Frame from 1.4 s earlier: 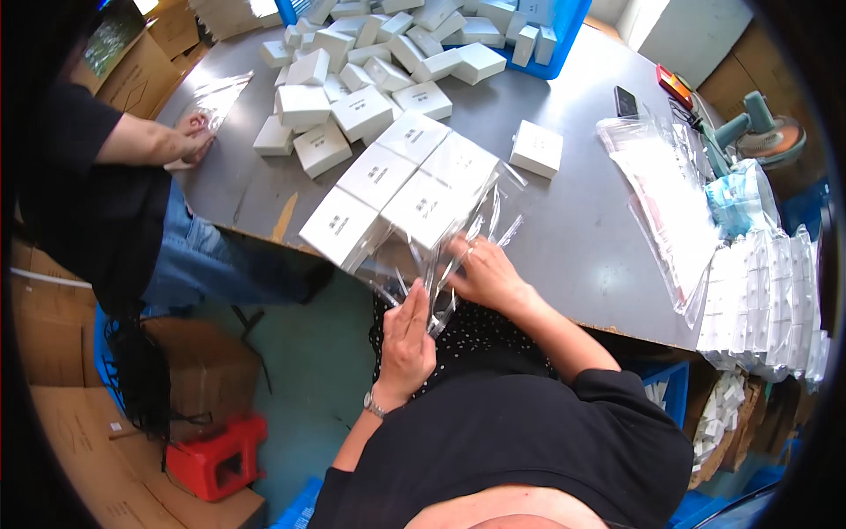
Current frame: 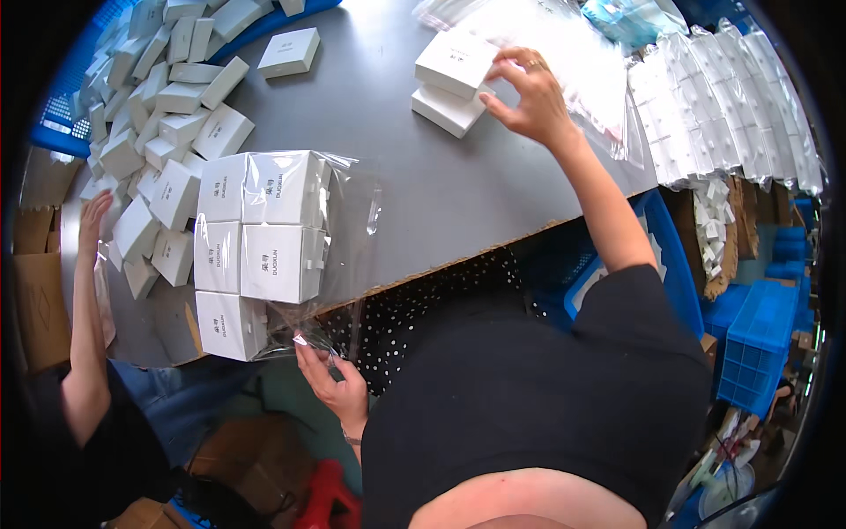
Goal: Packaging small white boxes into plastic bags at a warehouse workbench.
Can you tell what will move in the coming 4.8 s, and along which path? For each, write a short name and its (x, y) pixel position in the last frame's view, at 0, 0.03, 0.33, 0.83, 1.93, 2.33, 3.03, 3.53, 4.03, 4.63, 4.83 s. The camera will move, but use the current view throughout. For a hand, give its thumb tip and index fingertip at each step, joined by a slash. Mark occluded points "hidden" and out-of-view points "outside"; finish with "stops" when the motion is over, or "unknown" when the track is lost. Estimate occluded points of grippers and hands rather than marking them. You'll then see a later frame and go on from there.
clear plastic bag of white boxes: (275, 251) (277, 250) (275, 252) (269, 250) (273, 275) (261, 277) (261, 264) (266, 251) (264, 253) (261, 254) (258, 258)
small white box: (453, 62) (457, 61) (441, 85) (482, 122) (416, 139) (336, 307) (314, 291) (326, 283) (320, 291) (314, 294) (310, 295)
small white box: (446, 108) (446, 108) (446, 108) (446, 108) (423, 166) (372, 329) hidden hidden hidden hidden hidden
left hand: (334, 358)/(299, 333) (334, 358)/(299, 333) (333, 362)/(298, 338) (334, 360)/(295, 335) (344, 365)/(297, 342) (349, 368)/(303, 339) (346, 337)/(315, 306) (362, 325)/(367, 336) (346, 322)/(338, 333) (324, 323)/(332, 340) (332, 328)/(339, 348)
right hand: (478, 105)/(488, 67) (479, 99)/(488, 59) (454, 105)/(470, 75) (513, 148)/(488, 109) (452, 172)/(414, 130) (395, 322)/(328, 303) (358, 309)/(308, 285) (360, 309)/(318, 277) (372, 312)/(316, 283) (367, 314)/(308, 290) (361, 311)/(304, 290)

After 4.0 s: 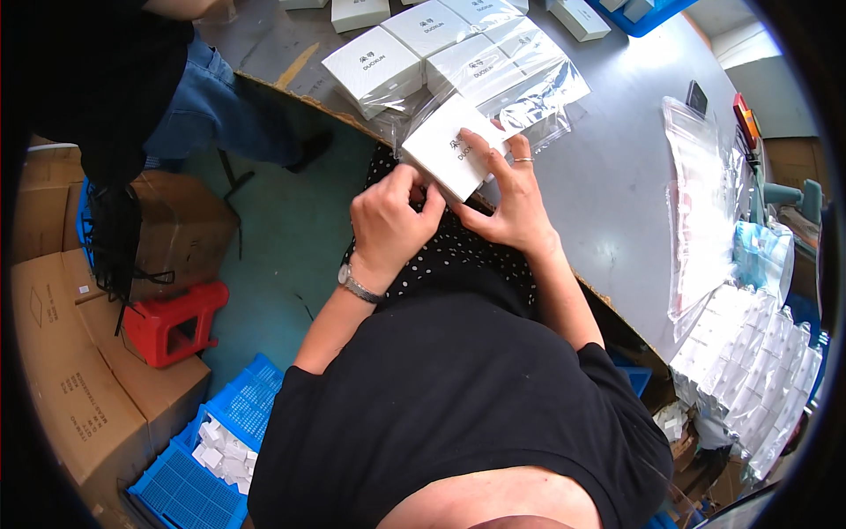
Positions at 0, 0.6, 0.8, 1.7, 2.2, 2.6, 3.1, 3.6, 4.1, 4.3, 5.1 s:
clear plastic bag of white boxes: (453, 77) (453, 75) (455, 72) (445, 75) (447, 70) (447, 75) (435, 77) (434, 78) (430, 77) (435, 75) (438, 64)
small white box: (453, 144) (446, 141) (441, 139) (433, 132) (425, 135) (429, 134) (429, 138) (390, 101) (421, 87) (421, 87) hidden
left hand: (435, 186)/(420, 186) (424, 167)/(411, 184) (431, 175)/(413, 193) (439, 165)/(426, 169) (411, 204)/(391, 202) (420, 201)/(413, 205) (418, 216)/(413, 226) (406, 227)/(400, 237) (375, 180)/(366, 186) (446, 96)/(444, 62) (449, 80)/(446, 47)
right hand: (461, 203)/(466, 135) (454, 200)/(454, 132) (451, 194)/(450, 128) (450, 183)/(447, 122) (435, 185)/(435, 119) (433, 186)/(438, 121) (445, 195)/(460, 167) (429, 166)/(433, 165) (472, 143)/(467, 132) (474, 145)/(468, 136) (466, 168)/(468, 160)

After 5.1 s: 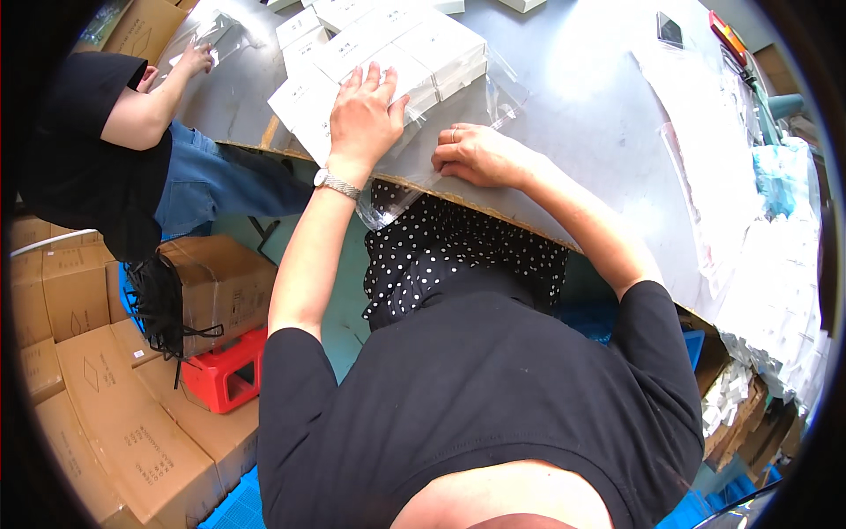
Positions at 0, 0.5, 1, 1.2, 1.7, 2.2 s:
small white box: hidden hidden hidden hidden (325, 126) (250, 110)
left hand: (404, 97)/(391, 68) (391, 95)/(382, 69) (397, 93)/(385, 66) (396, 98)/(384, 71) (356, 199)/(355, 190) (216, 117)/(228, 118)
right hand: (446, 174)/(445, 166) (449, 167)/(450, 159) (459, 167)/(464, 159) (551, 267)/(547, 256) (533, 97)/(511, 98) outside

